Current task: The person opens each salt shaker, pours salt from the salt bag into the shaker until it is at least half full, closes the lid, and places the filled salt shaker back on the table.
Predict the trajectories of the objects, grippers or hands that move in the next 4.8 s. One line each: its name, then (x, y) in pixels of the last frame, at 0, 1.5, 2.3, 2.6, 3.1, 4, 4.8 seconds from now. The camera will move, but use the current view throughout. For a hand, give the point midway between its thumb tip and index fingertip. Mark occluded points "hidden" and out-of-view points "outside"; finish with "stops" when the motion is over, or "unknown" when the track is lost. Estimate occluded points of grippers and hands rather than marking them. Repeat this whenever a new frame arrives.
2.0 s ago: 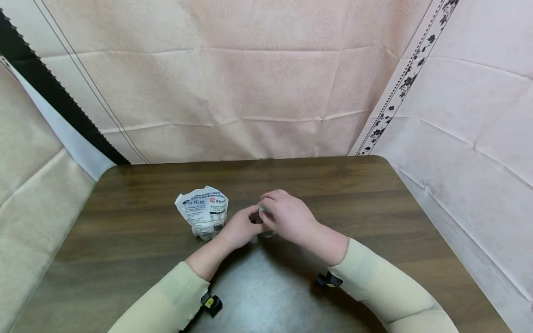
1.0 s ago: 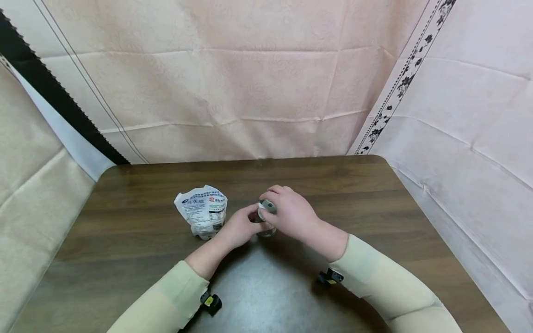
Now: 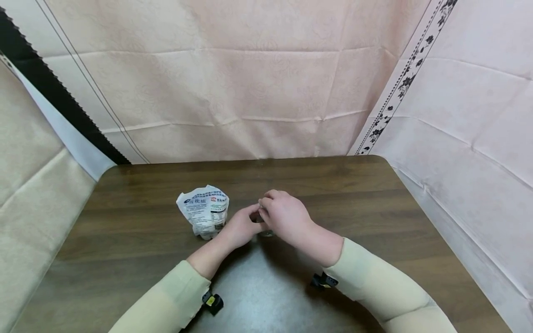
pale green salt shaker lid: (266, 208) (268, 205) (267, 209) (268, 209) (276, 197) (297, 215) (298, 221)
right hand: (258, 207) (262, 205) (261, 208) (262, 208) (269, 197) (290, 214) (291, 219)

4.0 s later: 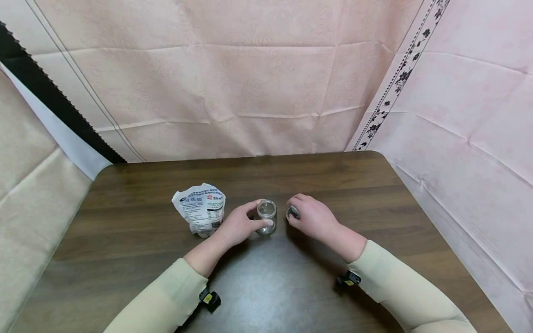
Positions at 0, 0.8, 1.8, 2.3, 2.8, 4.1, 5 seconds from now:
pale green salt shaker lid: (294, 212) (296, 218) (300, 220) (299, 222) hidden hidden hidden
left hand: (267, 210) (267, 208) (250, 230) (223, 237) (196, 238) (206, 219) (208, 224)
right hand: (287, 211) (288, 216) (291, 219) (286, 226) (272, 223) (200, 192) (202, 196)

